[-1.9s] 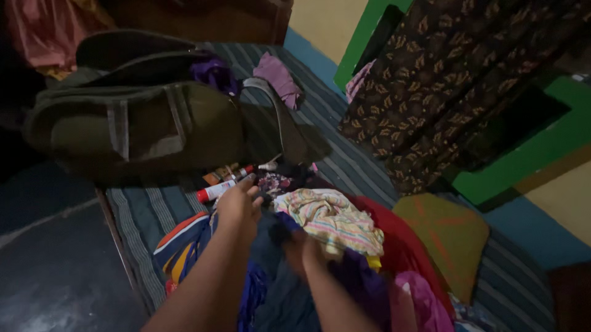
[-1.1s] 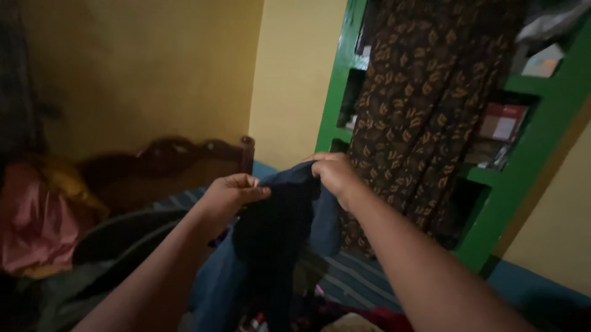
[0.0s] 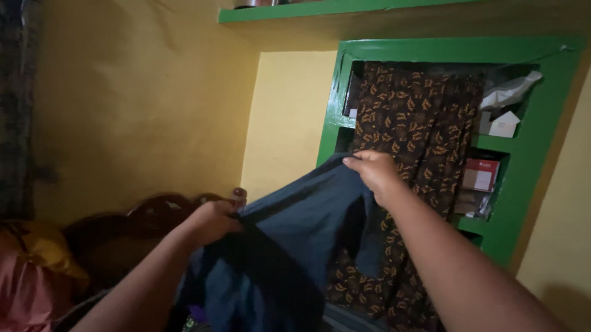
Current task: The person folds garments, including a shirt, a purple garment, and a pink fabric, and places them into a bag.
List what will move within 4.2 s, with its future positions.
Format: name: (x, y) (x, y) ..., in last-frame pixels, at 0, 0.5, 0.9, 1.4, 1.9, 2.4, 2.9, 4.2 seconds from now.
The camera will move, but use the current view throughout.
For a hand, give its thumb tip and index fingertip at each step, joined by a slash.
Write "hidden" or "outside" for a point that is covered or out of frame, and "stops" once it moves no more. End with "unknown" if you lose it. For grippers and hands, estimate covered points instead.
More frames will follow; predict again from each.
dark teal t-shirt: (282, 254) (307, 249) (300, 257) (292, 252) (300, 224) (304, 229) (297, 252) (287, 226)
left hand: (242, 229)/(238, 217) (263, 188)/(244, 195) (303, 180)/(302, 189) (303, 184)/(308, 180) (267, 185)/(263, 172) (287, 163)/(291, 177) (292, 168)/(300, 181) (279, 172)/(288, 180)
right hand: (346, 159)/(345, 160) (365, 159)/(367, 168) (326, 176)/(321, 183) (312, 188)/(309, 175) (329, 154)/(339, 151) (331, 118)/(319, 125) (296, 179)/(308, 156) (311, 189)/(289, 195)

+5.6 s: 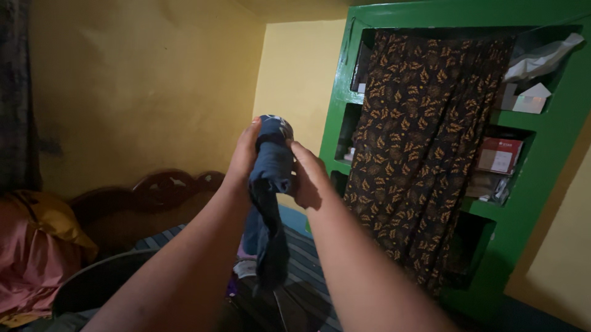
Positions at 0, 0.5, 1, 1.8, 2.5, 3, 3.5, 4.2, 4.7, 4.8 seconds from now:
dark teal t-shirt: (272, 175) (275, 188) (276, 188) (268, 180) (274, 176) (266, 179) (256, 201) (229, 220) (223, 258) (223, 269)
left hand: (256, 118)/(274, 123) (276, 119)/(279, 123) (271, 115)/(274, 124) (246, 127)/(260, 133) (257, 136)/(248, 143) (258, 147)/(261, 146) (253, 179)/(243, 187) (223, 205)/(219, 215) (217, 243)/(211, 249) (216, 257)/(207, 264)
right hand: (292, 143)/(283, 146) (279, 147)/(272, 155) (279, 151)/(275, 156) (283, 153)/(283, 144) (286, 155)/(269, 160) (295, 160)/(264, 165) (265, 192)/(261, 189) (233, 208)/(246, 210) (226, 246)/(242, 241) (224, 257)/(236, 254)

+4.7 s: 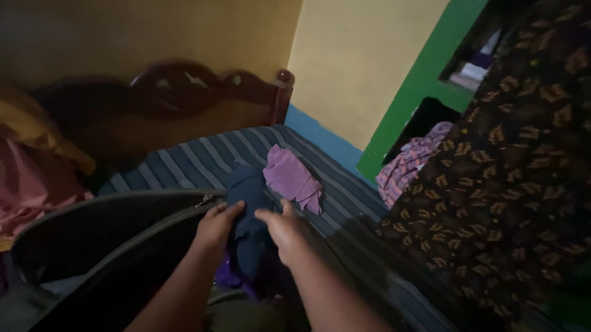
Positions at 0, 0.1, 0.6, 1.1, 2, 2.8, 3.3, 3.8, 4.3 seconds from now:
dark teal t-shirt: (250, 226) (248, 237) (223, 254) (167, 259) (200, 255) (185, 260) (175, 262) (175, 262) hidden
dark purple garment: (238, 275) (238, 275) (248, 283) (191, 306) hidden (204, 246) (204, 246) hidden hidden
left hand: (241, 201)/(231, 204) (239, 218)/(224, 221) (220, 244)/(223, 257) (163, 270)/(140, 276) (198, 275)/(178, 257) (181, 275)/(160, 278) (103, 262)/(100, 262) unknown
right hand: (258, 212)/(281, 200) (253, 225)/(270, 216) (229, 247)/(249, 239) (170, 280)/(192, 258) (201, 296)/(190, 266) (181, 290)/(183, 274) outside/(391, 320) unknown

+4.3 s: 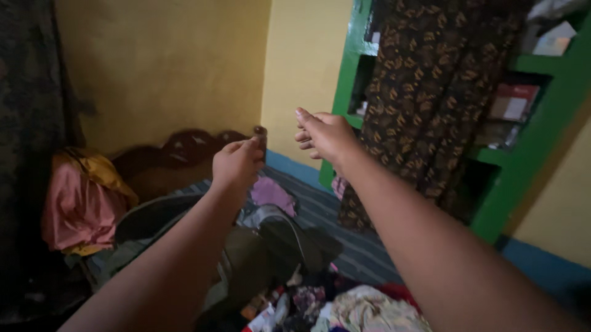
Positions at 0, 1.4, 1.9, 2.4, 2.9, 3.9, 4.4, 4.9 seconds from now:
royal blue garment: hidden outside (347, 302) (309, 182) (274, 192) (289, 183) (258, 186) (275, 190)
left hand: (255, 138)/(258, 141) outside (308, 242)/(310, 237) (276, 204)/(267, 188) (262, 130)/(270, 125) (291, 146)/(300, 153) (232, 129)/(231, 128) (223, 180)/(222, 174)
right hand: (299, 110)/(298, 129) outside (372, 243)/(365, 246) (357, 98)/(340, 92) (295, 140)/(297, 123) (308, 120)/(296, 102) (294, 191)/(284, 172) (306, 134)/(302, 123)

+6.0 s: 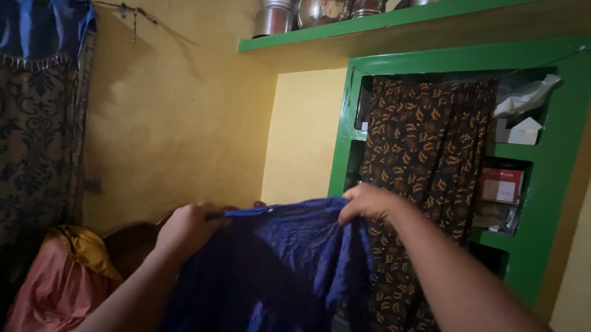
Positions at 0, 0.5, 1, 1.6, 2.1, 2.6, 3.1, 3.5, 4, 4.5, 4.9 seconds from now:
royal blue garment: (272, 267) (292, 275) (274, 265) (287, 240) (273, 204) (281, 205) (321, 201) (297, 267) (274, 272) (255, 306) (254, 302)
left hand: (225, 224)/(219, 214) (272, 221)/(277, 228) (283, 200)/(292, 197) (262, 253)/(263, 241) (199, 179)/(199, 163) (249, 190)/(237, 184) (306, 250)/(300, 245) (293, 217)/(304, 225) (263, 191)/(240, 198) (232, 249)/(248, 262) (223, 244)/(255, 253)
right hand: (344, 225)/(340, 220) (312, 199)/(310, 207) (299, 213)/(301, 209) (314, 161)/(316, 156) (325, 115)/(317, 111) (322, 69)/(308, 76) (348, 68)/(334, 69) (301, 214)/(307, 190) (271, 208)/(289, 219) (257, 225)/(276, 232) (272, 228)/(264, 239)

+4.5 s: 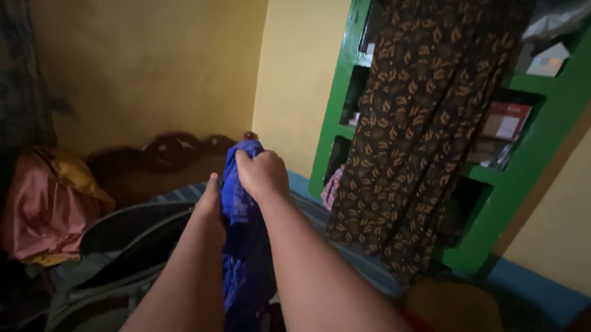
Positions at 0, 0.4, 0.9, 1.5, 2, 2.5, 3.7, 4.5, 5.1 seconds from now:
royal blue garment: (244, 231) (243, 227) (252, 238) (260, 248) (256, 246) (247, 235) (214, 184) (221, 155) (225, 171)
left hand: (216, 176)/(235, 190) (206, 170)/(242, 181) (224, 200)/(250, 193) (232, 202)/(245, 209) (210, 195)/(234, 194) (199, 212)/(217, 213) (159, 141)/(181, 133) (174, 157)/(206, 149) (177, 129)/(202, 123)
right hand: (243, 150)/(264, 159) (260, 155)/(251, 167) (280, 183)/(266, 186) (279, 188)/(281, 204) (239, 233)/(247, 190) (268, 187)/(272, 193) (246, 144)/(241, 136) (251, 113)/(240, 120) (268, 122)/(254, 137)

